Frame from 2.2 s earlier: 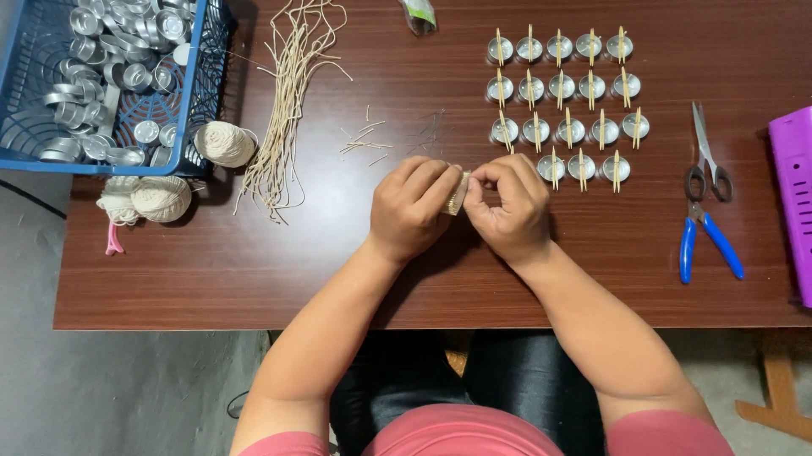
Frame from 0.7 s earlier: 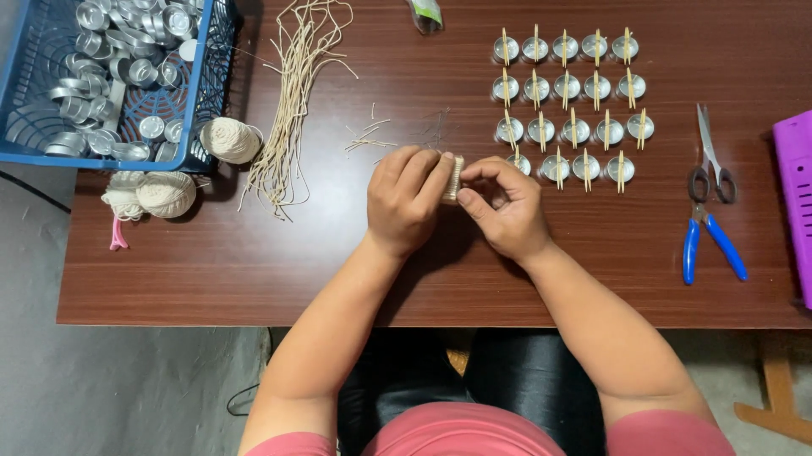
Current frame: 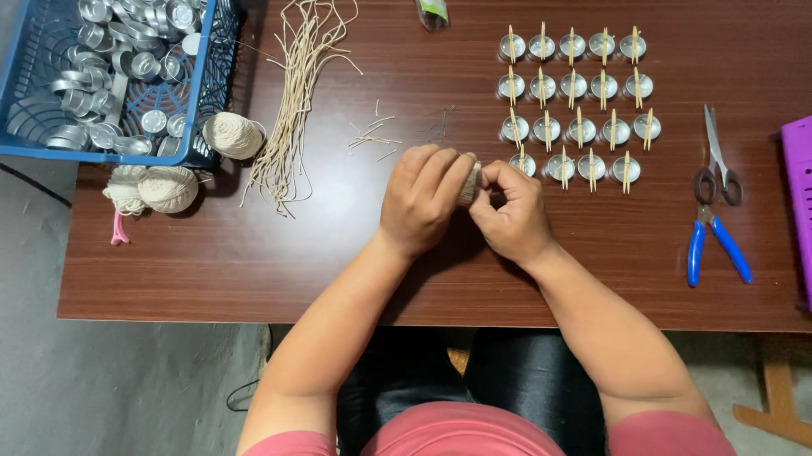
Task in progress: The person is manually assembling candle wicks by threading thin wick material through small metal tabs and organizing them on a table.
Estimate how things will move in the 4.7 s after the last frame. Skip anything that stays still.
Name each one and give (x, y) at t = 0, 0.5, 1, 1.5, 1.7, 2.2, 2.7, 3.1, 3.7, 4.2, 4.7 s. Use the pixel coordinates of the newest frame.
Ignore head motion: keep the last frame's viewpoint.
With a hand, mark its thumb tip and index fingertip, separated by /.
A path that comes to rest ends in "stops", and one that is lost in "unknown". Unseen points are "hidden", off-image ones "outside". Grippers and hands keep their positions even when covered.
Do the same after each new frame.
clear plastic pack of toothpicks: (468, 184) (456, 169) (448, 162) (451, 164) (456, 167) (452, 165) (454, 169) (461, 176) (451, 162) (471, 188) (467, 188)
left hand: (471, 171)/(467, 157) (485, 193)/(458, 134) (471, 182)/(439, 130) (480, 183)/(442, 130) (477, 187)/(447, 136) (471, 183)/(440, 134) (471, 194)/(444, 134) (466, 205)/(461, 136) (458, 187)/(436, 126) (494, 236)/(474, 135) (474, 208)/(474, 168)
right hand: (475, 187)/(477, 191) (483, 184)/(491, 190) (481, 173)/(484, 167) (481, 168)/(480, 169) (485, 172)/(488, 174) (488, 169)/(487, 172) (475, 173)/(478, 175) (486, 177)/(490, 180) (486, 171)/(503, 133) (502, 161)/(494, 172) (505, 156)/(506, 171)

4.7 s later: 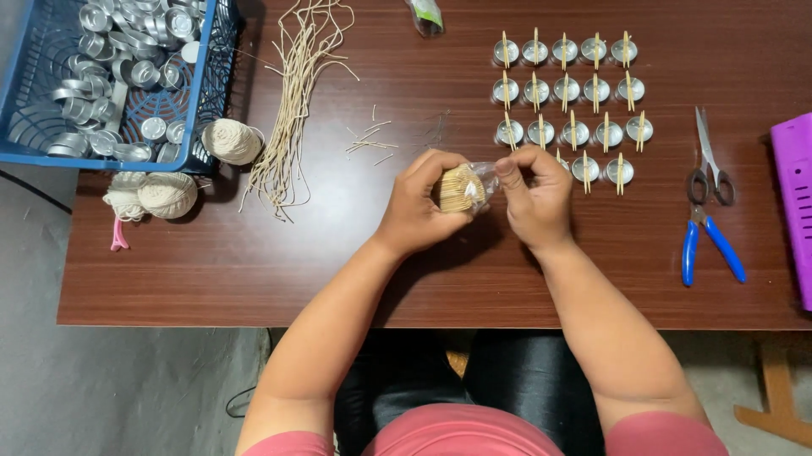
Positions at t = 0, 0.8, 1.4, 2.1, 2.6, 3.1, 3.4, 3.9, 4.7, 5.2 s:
clear plastic pack of toothpicks: (463, 189) (446, 179) (437, 172) (454, 185) (451, 185) (452, 196) (453, 191) (453, 188) (434, 164) (417, 81)
pair of wooden toothpicks: hidden hidden hidden hidden hidden hidden (468, 183) (481, 166) (512, 144) (508, 147)
left hand: (470, 209)/(469, 169) (454, 195)/(444, 160) (433, 182)/(433, 153) (450, 201)/(449, 163) (447, 204)/(448, 165) (457, 219)/(449, 181) (467, 214)/(451, 177) (468, 214)/(451, 177) (441, 186)/(430, 148) (402, 68)/(407, 69)
right hand: (499, 158)/(501, 172) (476, 184)/(471, 180) (462, 213)/(459, 201) (478, 174)/(471, 163) (470, 179)/(465, 169) (458, 189)/(456, 180) (467, 179)/(464, 173) (499, 157)/(495, 159) (543, 133)/(538, 137) (536, 137)/(533, 141)

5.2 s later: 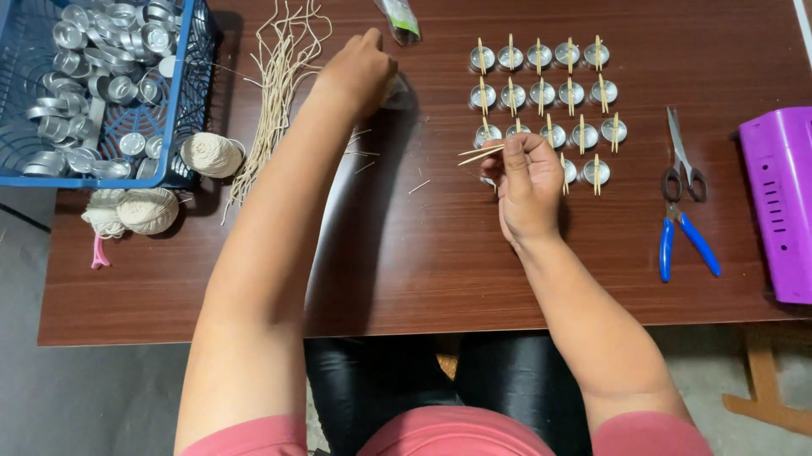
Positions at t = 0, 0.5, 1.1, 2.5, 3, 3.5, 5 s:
clear plastic pack of toothpicks: (396, 89) (368, 71) stops
pair of wooden toothpicks: (483, 153) (465, 162) (439, 186) (487, 152) (462, 169) (444, 189) (431, 186)
short piece of cream wick: (419, 186) (419, 186) hidden (423, 184) (427, 173) (438, 191) (424, 182)
left hand: (380, 77)/(386, 78) (411, 99)/(416, 72) (446, 188)/(454, 206) (415, 201)/(417, 190) (416, 175)/(420, 177) (433, 185)/(437, 188) (418, 168)/(419, 175)
right hand: (509, 143)/(507, 146) (488, 149)/(484, 153) (440, 187)/(427, 167) (487, 149)/(480, 139) (460, 168)/(457, 156) (441, 191)/(443, 178) (438, 187)/(434, 178)

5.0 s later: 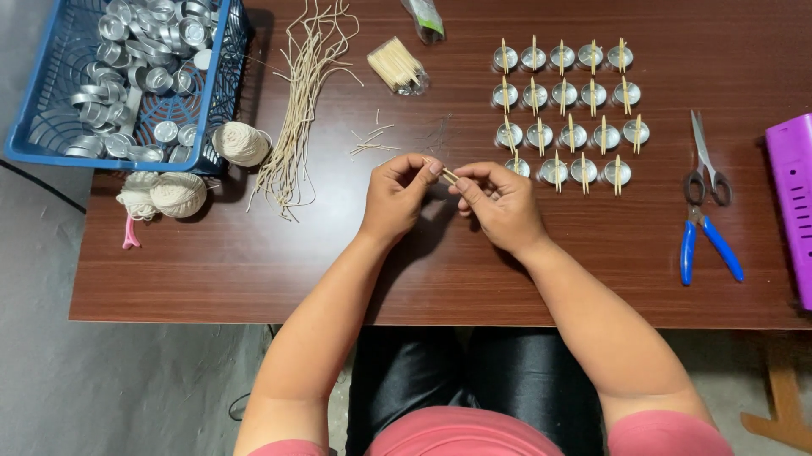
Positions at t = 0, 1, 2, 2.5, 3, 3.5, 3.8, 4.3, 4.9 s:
pair of wooden toothpicks: (453, 179) (450, 179) (450, 177) (461, 162) (457, 164) (457, 167) (454, 168) (452, 166) (468, 180)
short piece of cream wick: (447, 175) hidden hidden (461, 159) (460, 164) (458, 170) (457, 174) (457, 171) (469, 185)
left hand: (441, 160)/(442, 168) (446, 165)/(447, 174) (449, 166)/(448, 174) (468, 175)/(470, 176) (453, 168)/(453, 164) (459, 169)/(466, 162) (460, 170)/(470, 168) (453, 168)/(456, 168) (469, 184)/(476, 185)
right hand: (460, 181)/(456, 171) (458, 189)/(452, 175) (455, 182)/(447, 178) (468, 170)/(464, 161) (464, 168)/(458, 161) (464, 173)/(456, 177) (458, 177)/(452, 188) (469, 177)/(466, 182) (463, 169)/(458, 168)

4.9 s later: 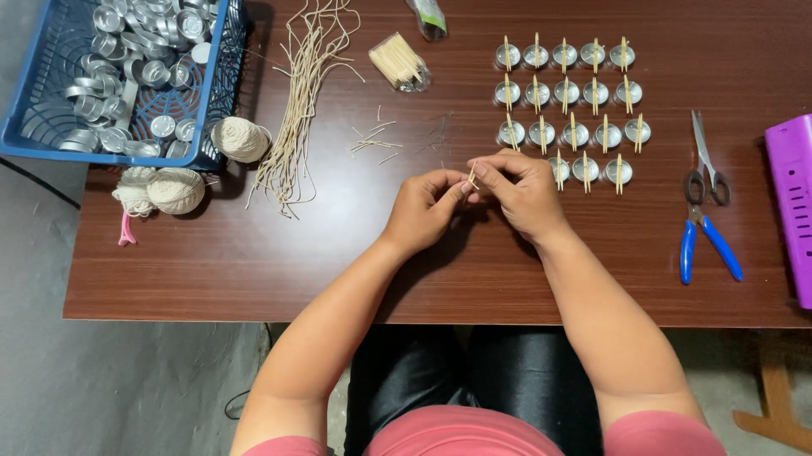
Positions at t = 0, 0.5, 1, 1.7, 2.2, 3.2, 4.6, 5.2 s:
pair of wooden toothpicks: (471, 179) (474, 182) (473, 181) (411, 130) (396, 124) (409, 129) (475, 189) (477, 191)
short piece of cream wick: (472, 184) (476, 186) (475, 186) (415, 137) (400, 130) (413, 136) (472, 196) (475, 199)
left hand: (471, 183)/(478, 184) (471, 185)/(478, 187) (470, 187)/(478, 189) (411, 138)/(417, 137) (397, 133)/(404, 131) (409, 138)/(417, 136) (469, 193)/(475, 196) (470, 196)/(475, 200)
right hand: (467, 167)/(462, 166) (473, 165)/(470, 169) (477, 166)/(472, 172) (535, 126)/(530, 117) (477, 168)/(476, 157) (469, 326)/(472, 302) (475, 192)/(466, 185) (477, 196)/(469, 188)

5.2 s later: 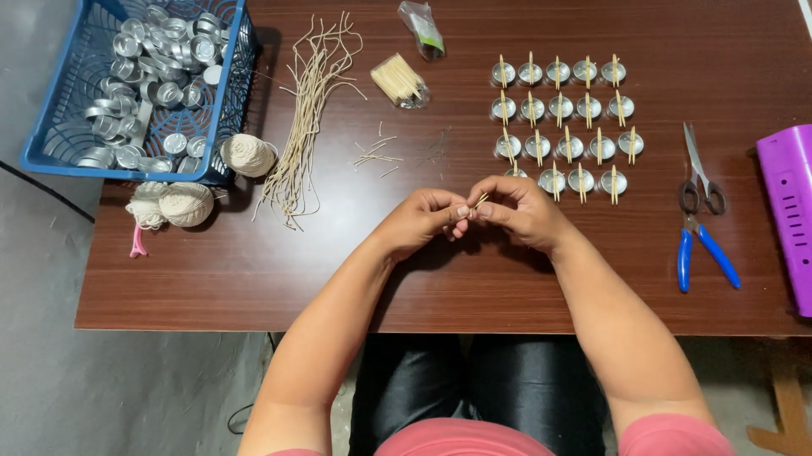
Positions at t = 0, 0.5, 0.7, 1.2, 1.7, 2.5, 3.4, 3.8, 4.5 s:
pair of wooden toothpicks: (476, 204) (474, 203) (472, 202) (468, 201) (468, 202) (463, 193) stops
short piece of cream wick: (473, 212) (470, 209) (469, 208) (466, 206) (466, 208) (463, 197) (466, 196) (467, 195) (469, 201)
left hand: (469, 209)/(474, 213) (468, 208)/(475, 212) (467, 207)/(472, 210) (463, 206)/(468, 210) (462, 206)/(468, 211) (459, 195)/(465, 200) (462, 194)/(471, 194) (466, 196)/(471, 189) (469, 205)/(475, 184)
right hand: (475, 208)/(467, 201) (472, 219)/(467, 202) (472, 222)/(464, 201) (466, 221)/(460, 197) (470, 209)/(465, 187) (475, 193)/(470, 178) (471, 195)/(469, 186) (473, 195)/(476, 186) (474, 193)/(477, 189)

